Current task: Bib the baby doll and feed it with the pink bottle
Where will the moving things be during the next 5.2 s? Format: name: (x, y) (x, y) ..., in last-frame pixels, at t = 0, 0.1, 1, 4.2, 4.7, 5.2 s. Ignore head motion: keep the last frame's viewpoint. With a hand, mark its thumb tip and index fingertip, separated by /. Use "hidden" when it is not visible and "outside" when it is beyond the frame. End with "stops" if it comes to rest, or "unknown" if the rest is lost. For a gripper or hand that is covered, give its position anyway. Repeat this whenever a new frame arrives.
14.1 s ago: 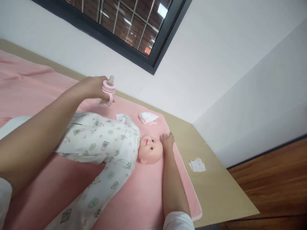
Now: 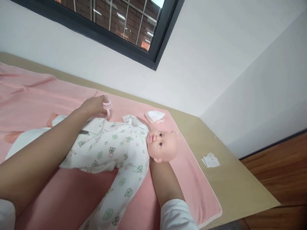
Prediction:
baby doll in printed onesie: (113, 146) (113, 146) (112, 146) hidden (121, 155) (123, 151)
left hand: (107, 114)/(106, 107) (107, 114)/(107, 105) (113, 109)/(102, 103) unknown

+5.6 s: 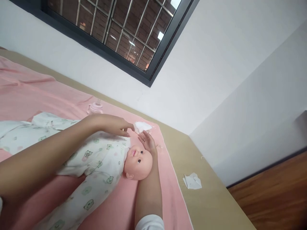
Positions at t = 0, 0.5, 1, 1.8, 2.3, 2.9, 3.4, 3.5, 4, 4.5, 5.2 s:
white wiping cloth: (143, 127) (142, 130) (154, 140) (131, 132) (130, 118) (126, 149) (128, 156) (128, 156) (128, 157) (127, 155) (129, 149)
left hand: (128, 135)/(133, 132) (121, 133)/(129, 126) (118, 133)/(128, 124) (129, 133)/(123, 133) (134, 118)/(128, 117) (129, 147)/(124, 141) (130, 152)/(127, 148) (130, 153)/(128, 149) (129, 153)/(127, 150) (127, 151)/(125, 148) (128, 146)/(126, 143)
right hand: (147, 132)/(144, 131) (149, 132)/(148, 132) (158, 136)/(155, 132) (139, 123)/(139, 113) (139, 122)/(145, 106) (149, 131)/(150, 130) unknown

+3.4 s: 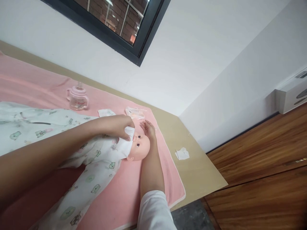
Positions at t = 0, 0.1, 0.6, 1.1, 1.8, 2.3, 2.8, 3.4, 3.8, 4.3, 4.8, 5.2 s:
white wiping cloth: (127, 141) (126, 141) (126, 142) (125, 140) (126, 135) (128, 134) (128, 134) (130, 137) (130, 137) (130, 137) (130, 135) (130, 134)
left hand: (128, 138)/(125, 135) (128, 138)/(126, 135) (127, 139)/(125, 136) (125, 137)/(122, 135) (126, 132)/(123, 130) (126, 130)/(125, 130) (127, 127)/(126, 128) (129, 134)/(125, 136) (129, 133)/(126, 135) (129, 131)/(126, 132) (128, 128)/(125, 130) (128, 127)/(126, 129)

